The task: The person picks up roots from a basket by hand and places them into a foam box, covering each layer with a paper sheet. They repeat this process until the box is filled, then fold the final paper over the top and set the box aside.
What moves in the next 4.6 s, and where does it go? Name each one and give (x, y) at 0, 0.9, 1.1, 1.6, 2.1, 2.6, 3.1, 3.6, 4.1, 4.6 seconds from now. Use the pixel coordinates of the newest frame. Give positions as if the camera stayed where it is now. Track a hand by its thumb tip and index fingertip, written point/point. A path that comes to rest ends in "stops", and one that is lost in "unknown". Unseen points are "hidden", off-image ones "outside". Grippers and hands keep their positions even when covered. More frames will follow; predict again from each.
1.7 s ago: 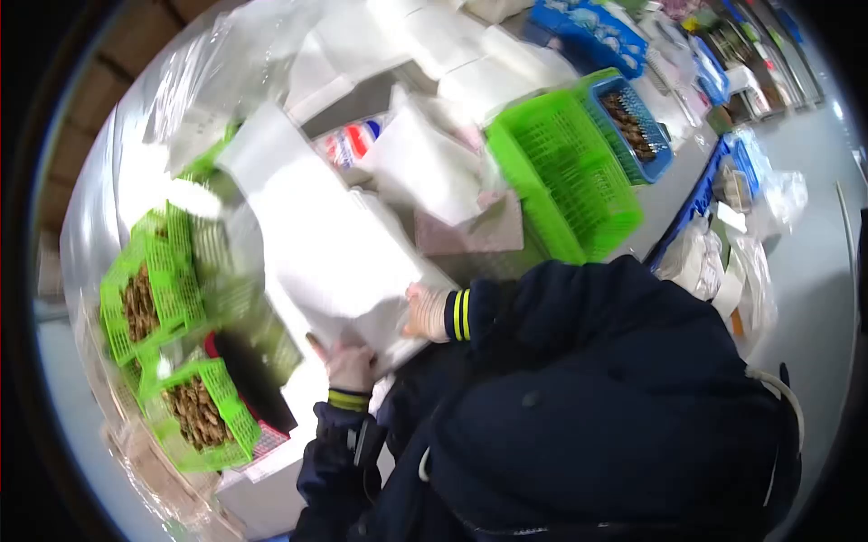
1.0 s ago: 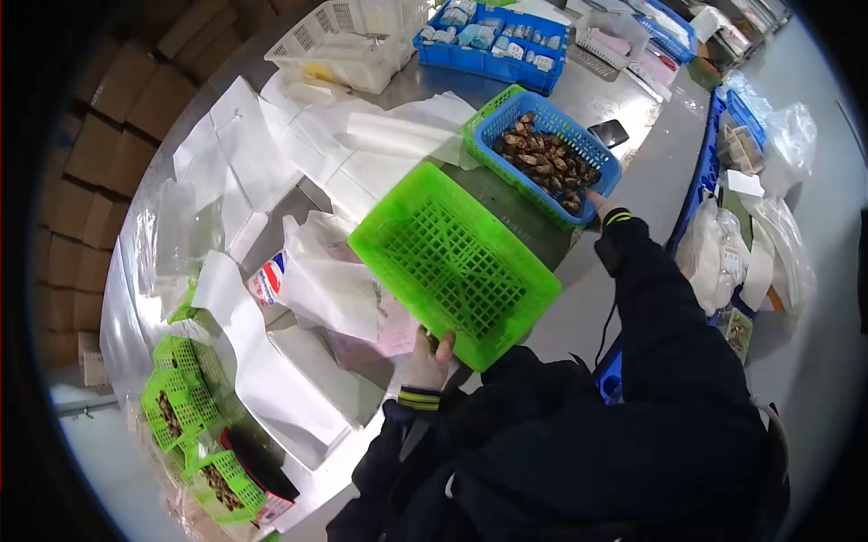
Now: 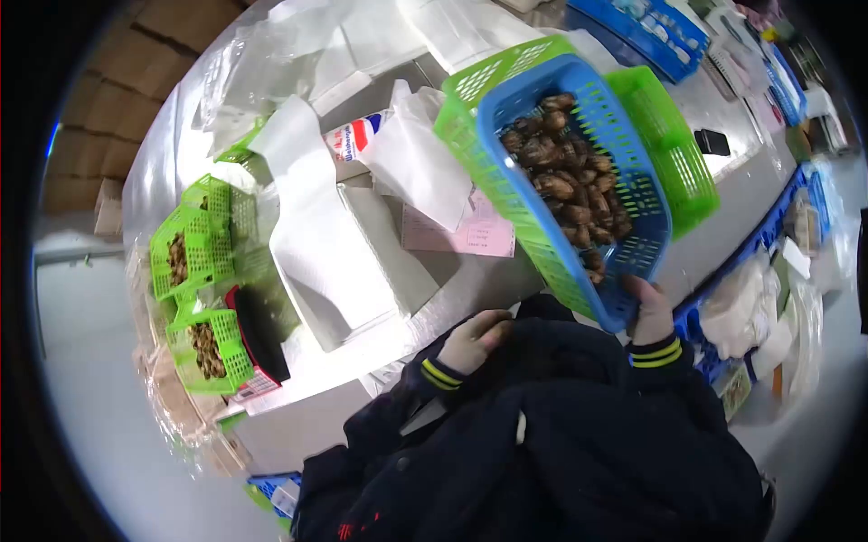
blue basket of roots: (572, 187) (551, 196) stops
green perforated outer basket: (495, 135) (491, 177) stops
short brown root: hidden (578, 214) (521, 268) (420, 306) (351, 331) (351, 329) (340, 331) stops
plump tan root: hidden hidden hidden (552, 196) (362, 318) (369, 323) stops
mottled brown root: hidden hidden hidden hidden hidden hidden hidden (586, 183) (437, 288) (375, 315)
left hand: (505, 327)/(511, 317) (471, 327)/(471, 305) (497, 292)/(504, 263) (337, 330)/(330, 319) (341, 336)/(340, 329) (340, 334)/(341, 333) (322, 343)/(328, 333) (399, 346)/(411, 334) (427, 285)/(434, 270) (370, 318)/(370, 310)
right hand: (630, 276)/(620, 268) (574, 222)/(580, 208) (525, 262)/(527, 248) (536, 204)/(540, 181) (351, 319)/(358, 307) (364, 323)/(367, 314) (397, 278)/(396, 267) (584, 190)/(593, 182) (491, 249)/(495, 228) (378, 287)/(380, 276)

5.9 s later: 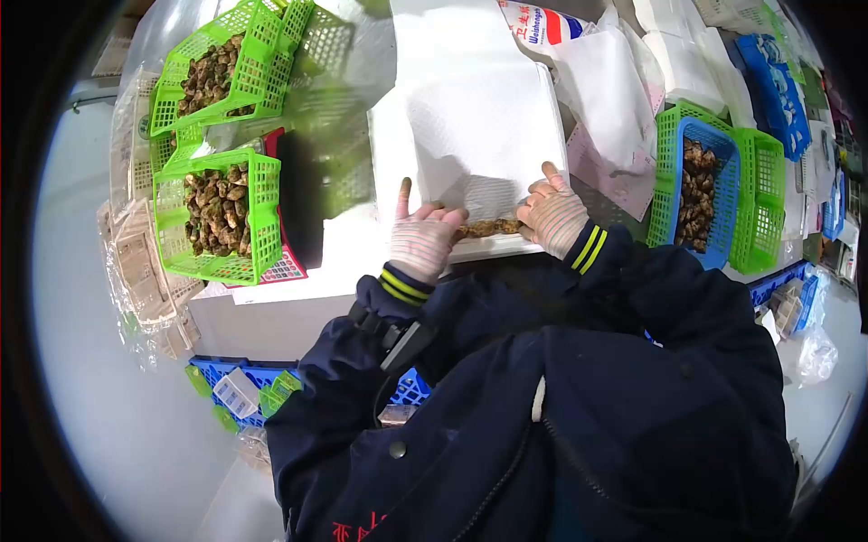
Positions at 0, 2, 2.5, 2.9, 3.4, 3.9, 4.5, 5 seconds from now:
elongated tan root: hidden hidden hidden hidden (675, 196) (436, 188) (452, 216) (516, 202)
brown root with pale end: hidden hidden hidden hidden hidden (690, 151) (477, 213) (676, 164)
left hand: (458, 229)/(463, 214) (441, 201)/(440, 186) (463, 232)/(454, 228) (458, 238)/(461, 224) (657, 226)/(679, 206) (453, 210)/(455, 196) (453, 228)/(453, 212) (512, 208)/(517, 190)
right hand: (531, 229)/(532, 219) (533, 203)/(534, 200) (534, 221)/(541, 219) (650, 182)/(647, 172) (678, 205)/(677, 201) (692, 155)/(695, 152) (485, 214)/(484, 204) (675, 158)/(673, 159)

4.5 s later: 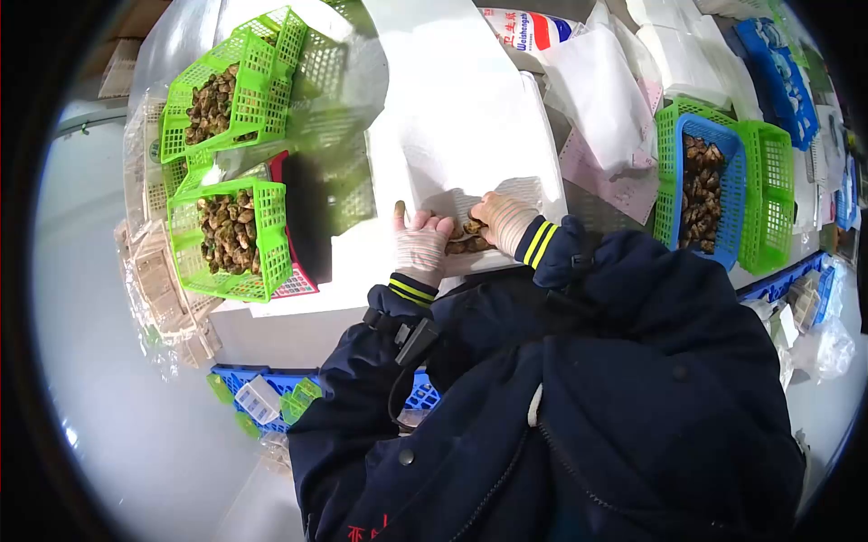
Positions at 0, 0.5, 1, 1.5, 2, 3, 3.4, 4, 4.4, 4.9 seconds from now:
elongated tan root: (449, 230) (503, 218) hidden hidden hidden hidden hidden hidden hidden hidden
brown root with pale end: (473, 226) (671, 166) hidden hidden hidden hidden hidden hidden hidden hidden
small brown root: hidden hidden (715, 208) (721, 213) (462, 225) (476, 229) (482, 231) (558, 227) hidden hidden
small brown root: hidden hidden hidden hidden (694, 184) (469, 229) (480, 223) (480, 223) hidden hidden
stubby brown root: hidden hidden hidden hidden hidden hidden hidden (663, 225) (504, 205) (501, 219)
left hand: (451, 242)/(450, 226) (499, 224)/(502, 207) (704, 200)/(706, 180) (658, 214)/(675, 207) (451, 226)/(454, 217) (451, 241)/(451, 227) (453, 231)/(457, 218) (672, 243)/(668, 222) (510, 210)/(501, 200) (493, 223)/(495, 211)
right hand: (481, 227)/(480, 217) (670, 159)/(669, 160) (691, 224)/(697, 213) (692, 232)/(682, 209) (690, 184)/(699, 179) (474, 236)/(482, 226) (674, 195)/(670, 180) (664, 239)/(665, 213) (709, 205)/(706, 190) (719, 189)/(722, 185)

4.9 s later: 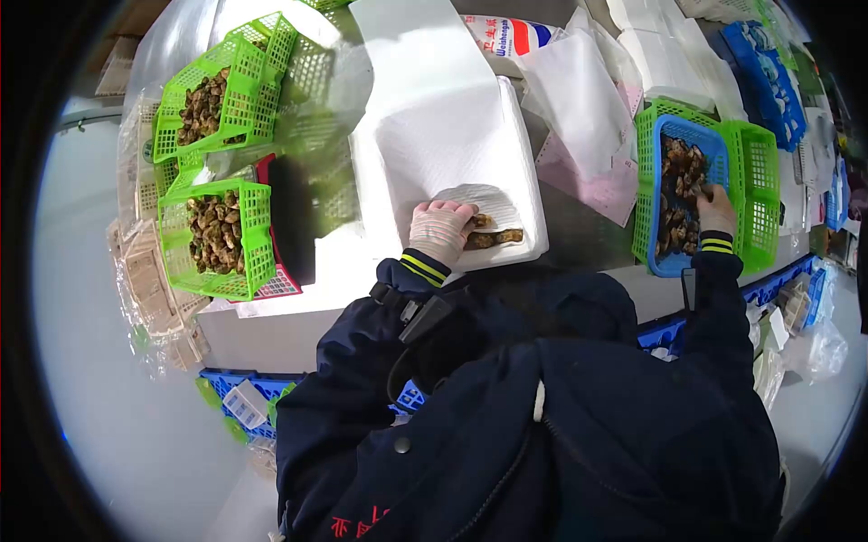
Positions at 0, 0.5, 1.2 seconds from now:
knobby pale brown root: hidden (701, 210) (645, 167)
right hand: (700, 190)/(704, 186) (704, 213)/(704, 203) (653, 177)/(646, 153)

